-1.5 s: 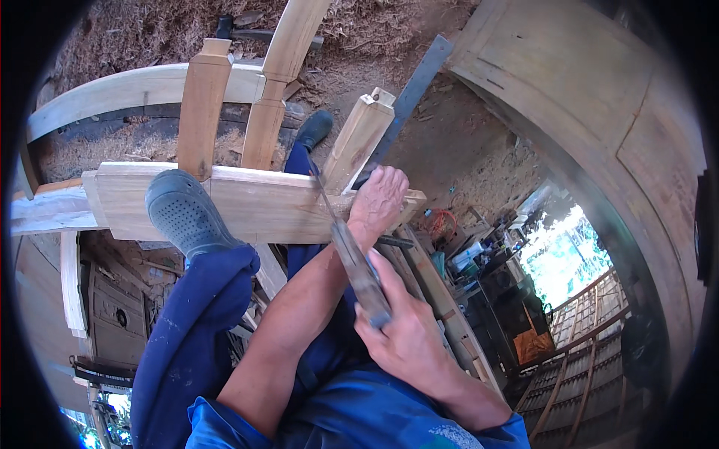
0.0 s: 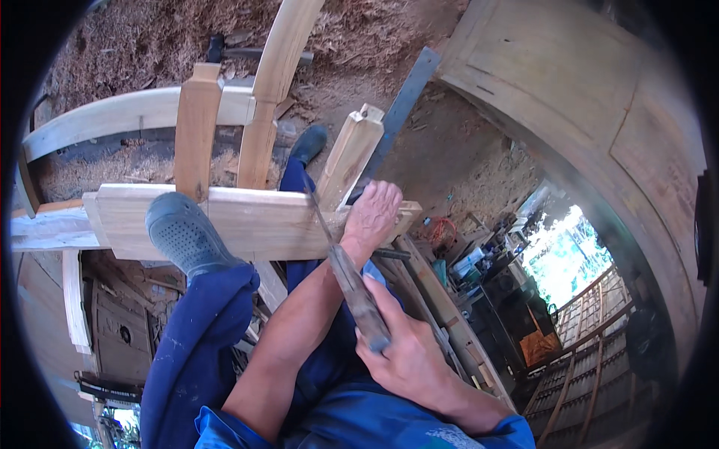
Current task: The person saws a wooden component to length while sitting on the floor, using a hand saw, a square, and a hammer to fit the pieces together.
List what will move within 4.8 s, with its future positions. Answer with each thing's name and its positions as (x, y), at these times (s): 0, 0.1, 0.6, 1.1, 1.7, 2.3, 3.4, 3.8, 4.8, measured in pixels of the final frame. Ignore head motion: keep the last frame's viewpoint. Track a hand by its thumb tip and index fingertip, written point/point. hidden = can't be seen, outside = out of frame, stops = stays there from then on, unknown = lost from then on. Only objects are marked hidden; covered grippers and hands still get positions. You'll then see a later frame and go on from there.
hand saw: (347, 275) (346, 271) (354, 284) (336, 255) (334, 249) (332, 247) (347, 271) (348, 275) (402, 358)
right hand: (357, 324)/(365, 266) (351, 316)/(359, 257) (364, 335)/(374, 273) (350, 314)/(359, 255) (350, 305)/(357, 251) (342, 295)/(352, 238) (358, 328)/(371, 266) (357, 333)/(372, 265) (405, 416)/(426, 347)

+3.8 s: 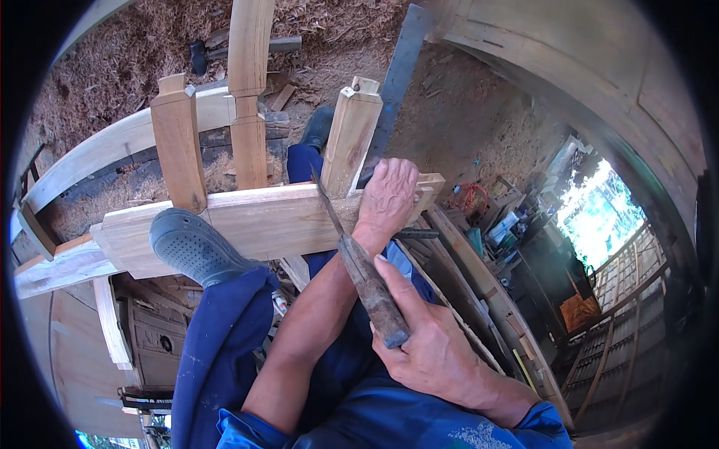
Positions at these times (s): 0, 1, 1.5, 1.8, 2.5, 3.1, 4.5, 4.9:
hand saw: (362, 269) (422, 362) (91, 189) (97, 187) stops
metal try square: (395, 81) (398, 80) (405, 56) (449, 34) (195, 21) (213, 10) stops
claw hammer: (416, 233) (416, 233) (416, 233) (416, 233) (416, 233) (385, 225) (428, 68) (415, 211)
left hand: (412, 194)/(407, 174) (415, 196)/(407, 174) (388, 166)/(397, 148) (446, 178)/(448, 153) (305, 93)/(285, 80) (359, 113)/(329, 97) (372, 128)/(356, 106) (336, 178)/(317, 154)
right hand: (376, 332)/(386, 258) (427, 421)/(450, 348) (153, 242)/(106, 219) (123, 195)/(114, 195) (483, 126)/(485, 98) (398, 234)/(399, 220) (440, 91)/(441, 83) (413, 221)/(420, 206)

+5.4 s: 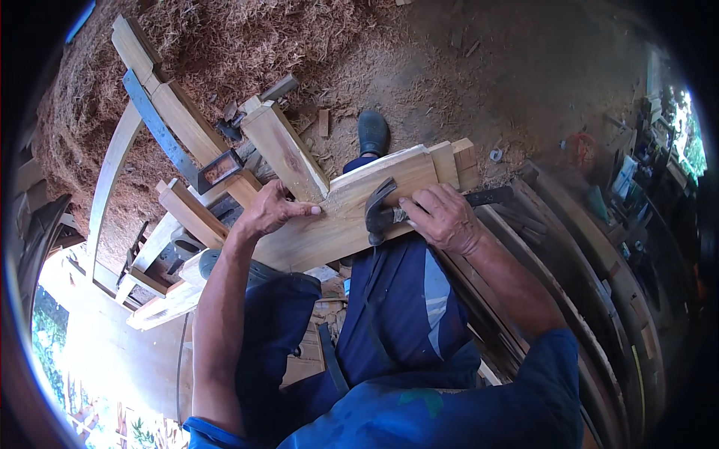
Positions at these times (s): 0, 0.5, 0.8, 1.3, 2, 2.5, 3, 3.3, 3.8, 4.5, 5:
left hand: (320, 212)/(314, 193) (320, 208)/(312, 182) (258, 195)/(250, 168) (325, 195)/(316, 172) (321, 198)/(305, 165) (318, 205)/(302, 167) (303, 185)/(295, 169) (279, 162)/(290, 155) (281, 117)/(292, 110) (284, 154)/(307, 155) (201, 277)/(186, 243)
right hand: (415, 219)/(410, 202) (378, 204)/(372, 182) (346, 189)/(345, 174) (356, 177)/(347, 168) (401, 189)/(401, 164) (395, 195)/(394, 169) (396, 190)/(397, 165) (429, 214)/(431, 188) (424, 210)/(416, 187) (402, 211)/(385, 196) (422, 208)/(413, 189)

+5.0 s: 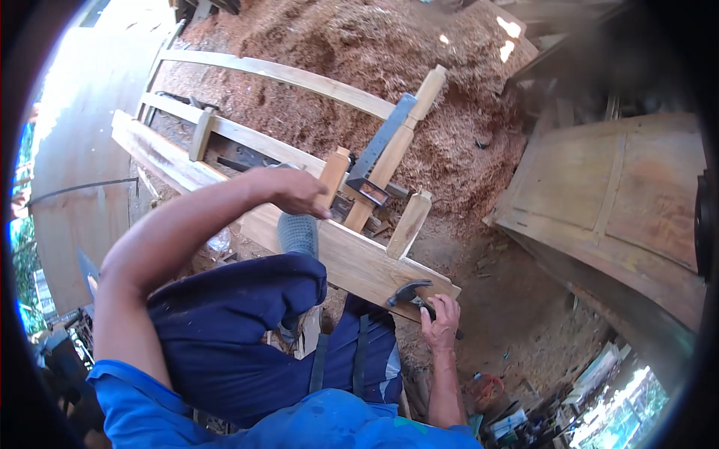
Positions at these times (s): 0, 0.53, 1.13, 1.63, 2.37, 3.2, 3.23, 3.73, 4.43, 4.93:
metal try square: (377, 148) (377, 148) (377, 148) (377, 148) (377, 148) (377, 148) (379, 148) (381, 138) (397, 171) (391, 198)
claw hammer: (413, 296) (406, 297) (419, 306) (440, 323) (465, 322) (442, 313) (399, 301) stops
wooden board with two short posts: (348, 258) (344, 254) (355, 262) (372, 279) (368, 282) (377, 284) stops
left hand: (332, 217)/(324, 190) (247, 221)/(234, 206) (261, 225)/(253, 197) (293, 252)/(289, 216) (283, 248)/(288, 223) (322, 209)/(333, 192) (341, 203)/(354, 186) (366, 193)/(374, 186) (362, 228)/(365, 206) (355, 245)/(353, 236)
right hand: (425, 312)/(432, 300) (418, 274)/(432, 255) (412, 285)/(424, 268) (437, 306)/(450, 289) (458, 326)/(487, 311) (446, 327)/(477, 309) (438, 327)/(467, 305) (417, 300)/(436, 279) (391, 197)/(393, 188) (421, 252)/(428, 240)

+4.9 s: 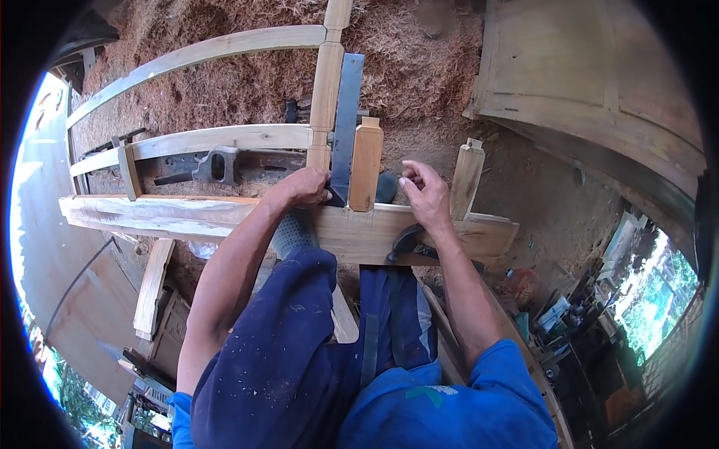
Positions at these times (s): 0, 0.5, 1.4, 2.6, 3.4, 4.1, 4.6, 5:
hand saw: (206, 168) (206, 168) (206, 168) (206, 168) (172, 148) (425, 266) (419, 261) (408, 256)
metal try square: (346, 129) (349, 125) (366, 125) (350, 127) (354, 108) (357, 132) stops
left hand: (328, 199)/(322, 189) (331, 202)/(326, 188) (336, 200)/(334, 191) (335, 201)/(333, 197) (341, 203)/(334, 198) (324, 218)/(315, 194) (329, 213)/(319, 190) (335, 213)/(324, 192)
right hand: (405, 179)/(409, 161) (398, 167)/(408, 150) (377, 133)/(379, 133) (376, 206)/(380, 188) (248, 185)/(240, 168) (418, 305)/(431, 285) (414, 294)/(426, 272) (406, 289)/(405, 279)

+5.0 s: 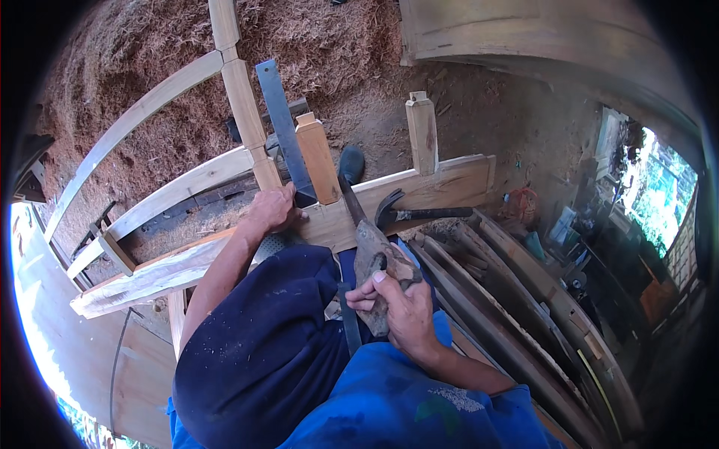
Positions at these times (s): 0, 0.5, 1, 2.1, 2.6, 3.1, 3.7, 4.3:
hand saw: (370, 241) (357, 231) (348, 222) (351, 229) (338, 211) (342, 221) (335, 225) (335, 231)
metal try square: (285, 131) (291, 132) (292, 133) (298, 137) (301, 132) (304, 141) stops
right hand: (376, 274)/(377, 262) (373, 259)/(367, 278) (365, 238)/(363, 258) (368, 252)/(367, 265) (363, 231)/(363, 241) (367, 235)/(366, 244) (365, 234)/(366, 244) (372, 244)/(374, 249)

